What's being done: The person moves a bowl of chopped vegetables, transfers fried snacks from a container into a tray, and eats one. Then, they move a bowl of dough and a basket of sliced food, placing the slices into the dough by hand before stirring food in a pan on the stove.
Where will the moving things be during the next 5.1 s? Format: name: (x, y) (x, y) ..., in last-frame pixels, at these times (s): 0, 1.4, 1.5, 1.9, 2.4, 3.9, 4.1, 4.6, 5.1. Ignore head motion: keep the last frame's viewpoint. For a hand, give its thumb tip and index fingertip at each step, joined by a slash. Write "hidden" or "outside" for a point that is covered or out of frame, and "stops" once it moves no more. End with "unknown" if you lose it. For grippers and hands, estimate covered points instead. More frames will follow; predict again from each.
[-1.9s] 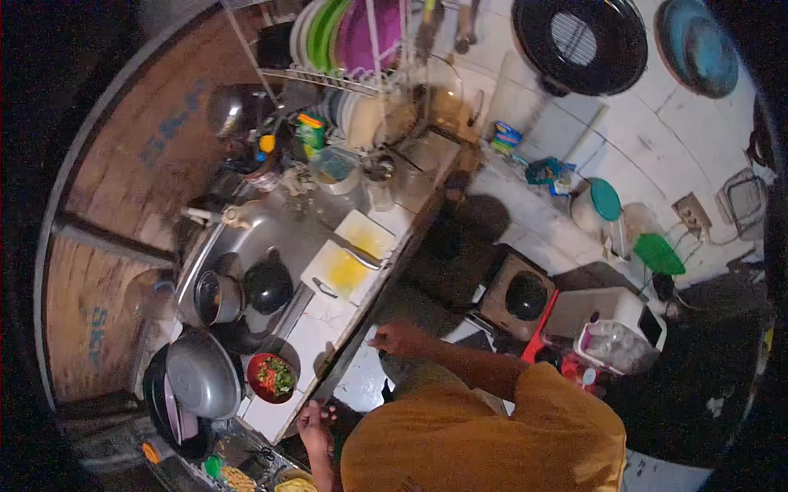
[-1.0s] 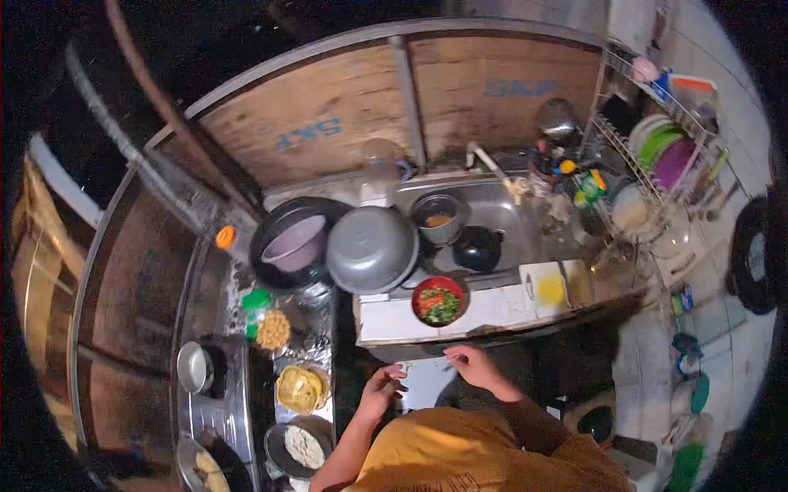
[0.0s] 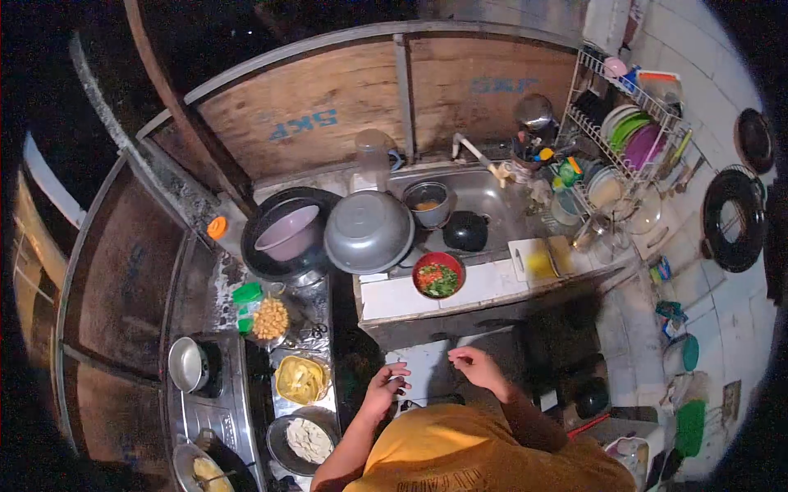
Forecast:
red bowl of chopped vegetables: (438, 276) (442, 273) (439, 279) (469, 269) (493, 265) (487, 278) stops
left hand: (400, 382)/(404, 367) (425, 347)/(421, 336) (423, 350)/(419, 339) (418, 353)/(415, 342) (413, 360)/(411, 348) (325, 476)/(320, 471) (317, 488)/(314, 482) outside/(316, 491) (334, 484)/(329, 476)
right hand: (454, 360)/(451, 356) (456, 281)/(461, 264) (456, 285)/(460, 269) (484, 279)/(486, 264) (508, 276)/(505, 275) (409, 375)/(403, 375) (410, 384)/(406, 383) (373, 391)/(370, 388) (417, 377)/(415, 373)

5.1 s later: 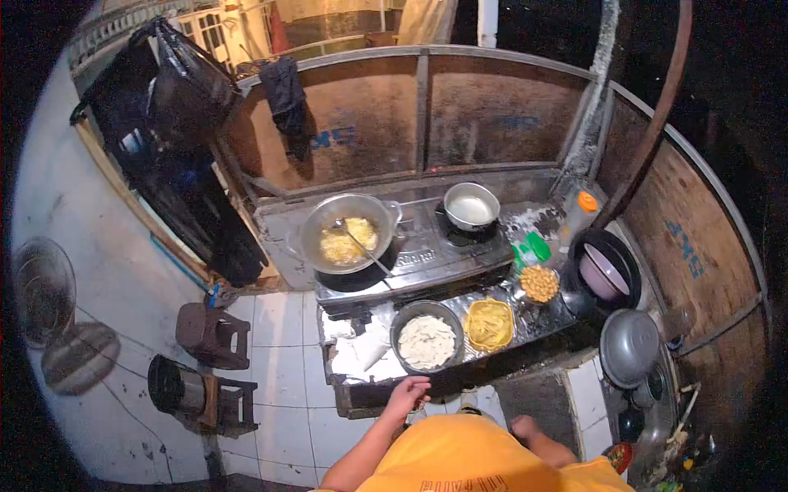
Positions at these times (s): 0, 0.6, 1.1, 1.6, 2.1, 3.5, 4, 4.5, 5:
left hand: (422, 387)/(427, 381) (401, 388)/(405, 383) (385, 393)/(390, 386) (398, 389)/(402, 383) (406, 386)/(411, 380) (397, 379)/(404, 384) (352, 365)/(388, 357) (328, 370)/(328, 355) (369, 381)/(379, 370)
right hand: (509, 429)/(510, 426) (492, 411)/(489, 405) (492, 414)/(487, 410) (495, 417)/(492, 411) (500, 418)/(497, 412) (496, 399)/(500, 401) (478, 344)/(440, 358) (347, 406)/(336, 381) (391, 378)/(397, 366)

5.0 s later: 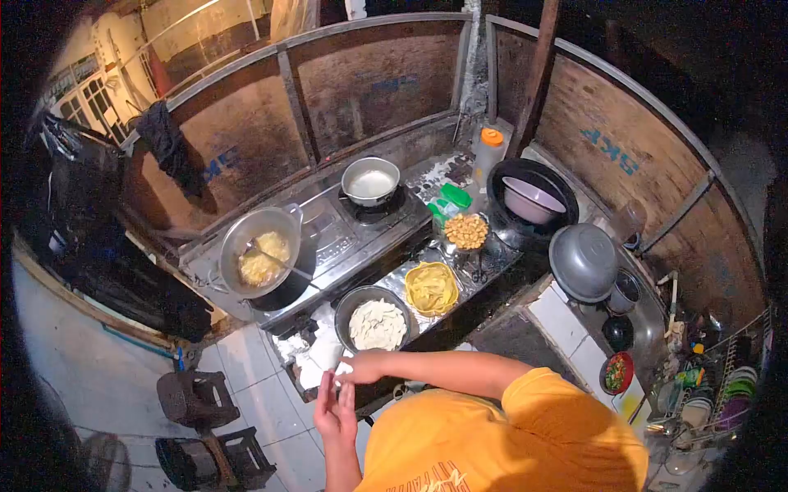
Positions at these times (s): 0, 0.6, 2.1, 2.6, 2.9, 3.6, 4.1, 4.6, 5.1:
left hand: (320, 390)/(325, 376) (376, 360)/(372, 349) (387, 333)/(385, 329) (364, 366)/(365, 355) (356, 373)/(355, 362) (361, 378)/(361, 366) (361, 382)/(361, 370) (364, 377)/(364, 365) (366, 376)/(366, 365)
right hand: (344, 379)/(347, 364) (491, 312)/(491, 312) (497, 234)/(482, 239) (541, 409)/(489, 482) (384, 362)/(376, 353) (481, 381)/(484, 380) (470, 378)/(469, 373) (478, 379)/(476, 375) (479, 380)/(478, 377)

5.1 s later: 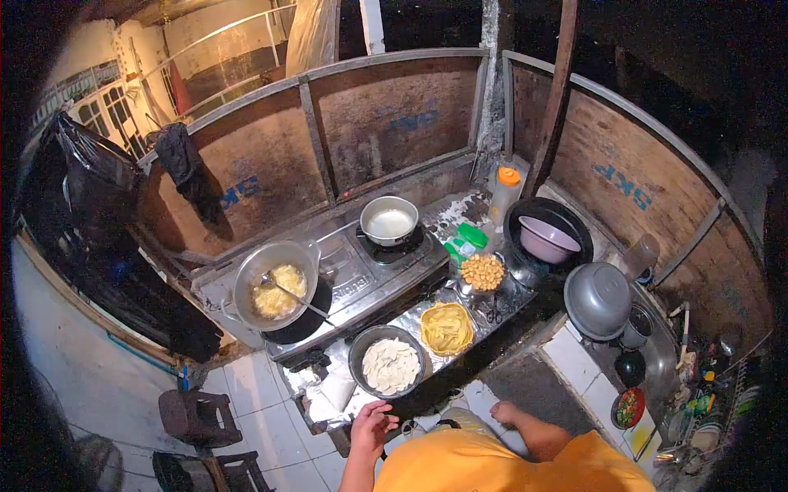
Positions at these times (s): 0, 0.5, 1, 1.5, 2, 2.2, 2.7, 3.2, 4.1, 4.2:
left hand: (381, 416)/(382, 405) (379, 417)/(380, 407) (381, 422)/(379, 411) (379, 424)/(379, 413) (379, 422)/(381, 412) (384, 421)/(385, 410) (397, 406)/(396, 396) (425, 367)/(421, 358) (443, 360)/(435, 353) (442, 361)/(434, 354)
right hand: (491, 419)/(490, 416) (488, 417)/(488, 414) (489, 418)/(487, 413) (486, 416)/(485, 413) (445, 398)/(442, 395) (443, 395)/(441, 391) (490, 375)/(486, 372) (516, 319)/(514, 318) (507, 257)/(504, 256) (506, 256)/(503, 256)

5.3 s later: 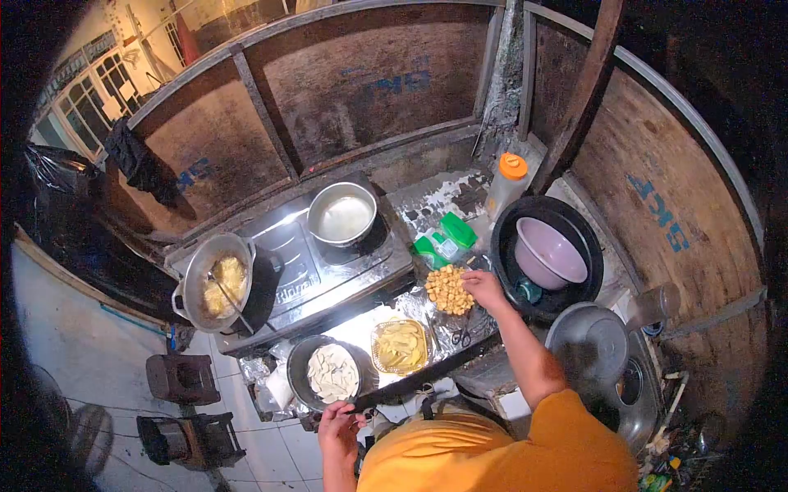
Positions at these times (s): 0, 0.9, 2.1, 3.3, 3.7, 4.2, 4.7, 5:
small fried snack piece: hidden hidden hidden (439, 312) (373, 474) hidden hidden hidden
left hand: (342, 416)/(341, 405) (340, 421)/(338, 409) (339, 420)/(337, 408) (342, 422)/(340, 410) (337, 424)/(335, 411) (308, 440)/(307, 427) (240, 480)/(237, 470) outside/(227, 487)
right hand: (464, 285)/(464, 279) (478, 288)/(477, 284) (472, 304)/(472, 302) (449, 312)/(441, 306) (372, 474)/(378, 471) unknown

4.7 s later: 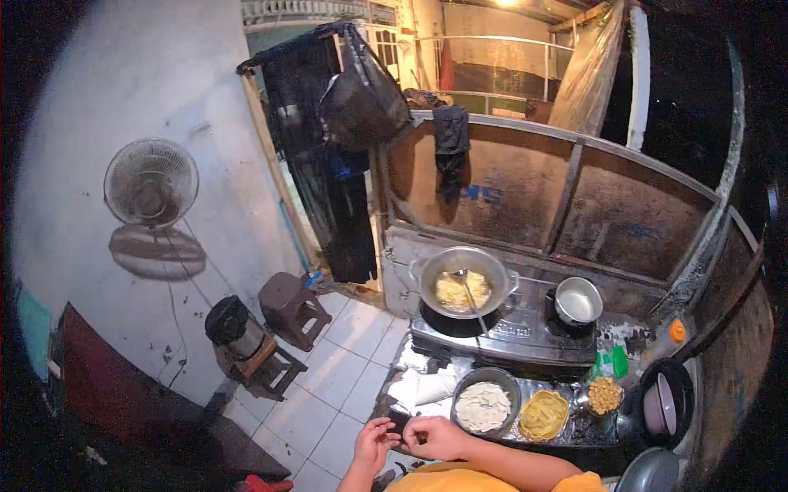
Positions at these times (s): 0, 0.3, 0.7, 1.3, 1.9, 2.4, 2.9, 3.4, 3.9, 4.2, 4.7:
cream rectangular tray: hidden hidden hidden hidden hidden hidden hidden hidden outside (555, 434) (549, 396)
left hand: (385, 430)/(388, 421) (342, 432)/(344, 426) (404, 431)/(409, 427) outside unknown
right hand: (406, 448)/(416, 443) (380, 447)/(378, 440) (459, 457)/(462, 461) outside unknown

